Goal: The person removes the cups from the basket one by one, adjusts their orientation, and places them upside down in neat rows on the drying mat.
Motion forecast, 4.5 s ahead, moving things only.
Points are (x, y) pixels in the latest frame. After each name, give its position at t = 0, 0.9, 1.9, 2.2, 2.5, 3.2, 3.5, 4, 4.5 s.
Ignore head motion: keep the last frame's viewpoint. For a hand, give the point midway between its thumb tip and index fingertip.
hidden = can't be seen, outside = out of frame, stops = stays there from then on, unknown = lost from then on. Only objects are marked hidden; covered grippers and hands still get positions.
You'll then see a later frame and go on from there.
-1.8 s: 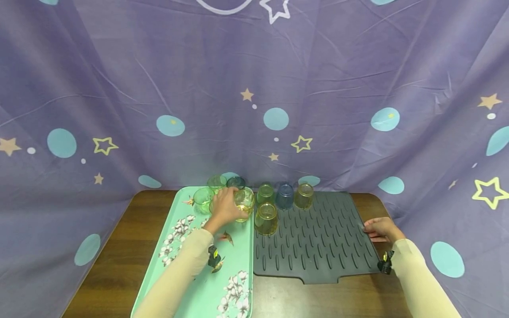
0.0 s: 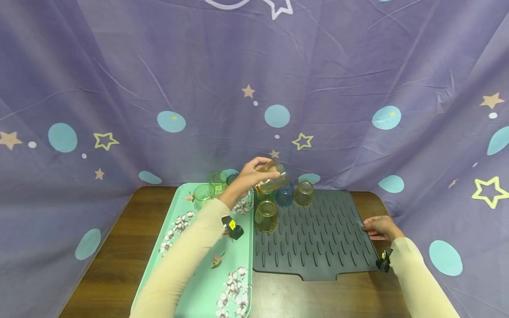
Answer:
yellow glass cup: (271, 178) (300, 199) (293, 214) stops
left hand: (270, 168) (296, 206) (293, 215) (292, 215) (294, 212) (284, 189) (253, 178) (214, 189) (215, 205)

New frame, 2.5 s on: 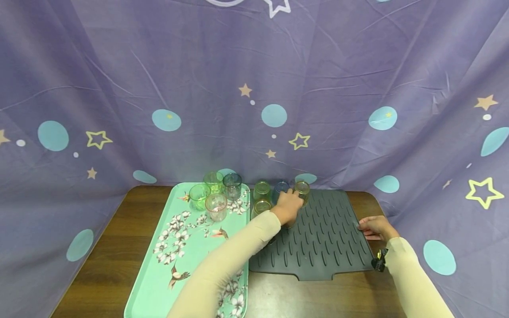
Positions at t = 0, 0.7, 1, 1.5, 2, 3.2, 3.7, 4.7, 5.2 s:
pink glass cup: (216, 208) (216, 208) (216, 208) (216, 208) (215, 206) (226, 210) (230, 200) (288, 180) (313, 196)
left hand: (291, 212) (280, 189) (249, 178) (210, 189) (211, 205) (221, 207) (221, 196) (279, 176) (306, 193)

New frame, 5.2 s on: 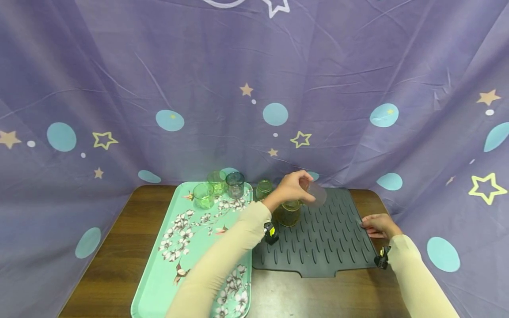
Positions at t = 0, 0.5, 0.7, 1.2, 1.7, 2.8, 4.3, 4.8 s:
pink glass cup: (315, 193) (319, 200) (319, 206) (314, 213) stops
left hand: (308, 191) (316, 199) (317, 205) (314, 212) (314, 213) (318, 206) (196, 175) (194, 189)

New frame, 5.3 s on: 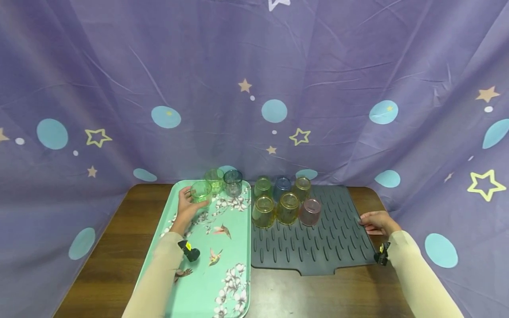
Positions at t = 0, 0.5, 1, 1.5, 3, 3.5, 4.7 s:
green glass cup: (200, 193) (201, 192) (198, 195) (199, 203) (259, 194) (277, 214) (271, 239)
left hand: (193, 193) (196, 193) (193, 195) (193, 199) (255, 196) (270, 217) (266, 243)

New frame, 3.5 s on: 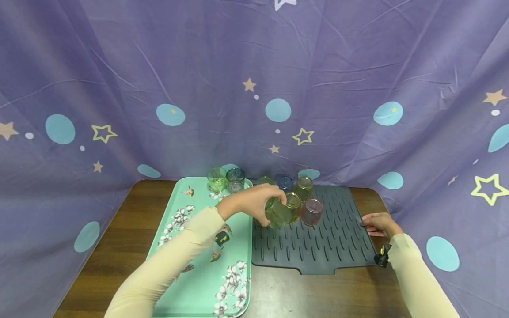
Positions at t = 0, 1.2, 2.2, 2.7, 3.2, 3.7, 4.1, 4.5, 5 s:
green glass cup: (278, 213) (272, 238) stops
left hand: (272, 216) (267, 241) (269, 242) (283, 227) (258, 169) (227, 170) (227, 181) stops

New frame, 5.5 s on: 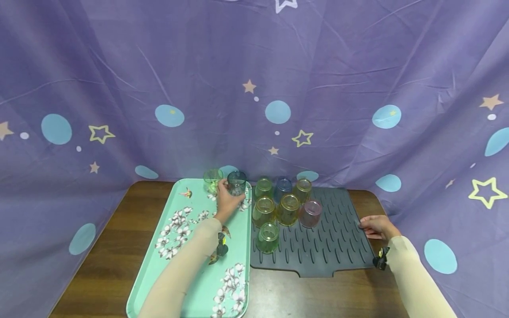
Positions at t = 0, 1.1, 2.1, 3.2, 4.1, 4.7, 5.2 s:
dark gray glass cup: (236, 184) (237, 185) (238, 192) (231, 199) (237, 177) (267, 180) (301, 207)
left hand: (230, 186) (231, 184) (233, 191) (221, 196) (225, 173) (260, 177) (290, 206)

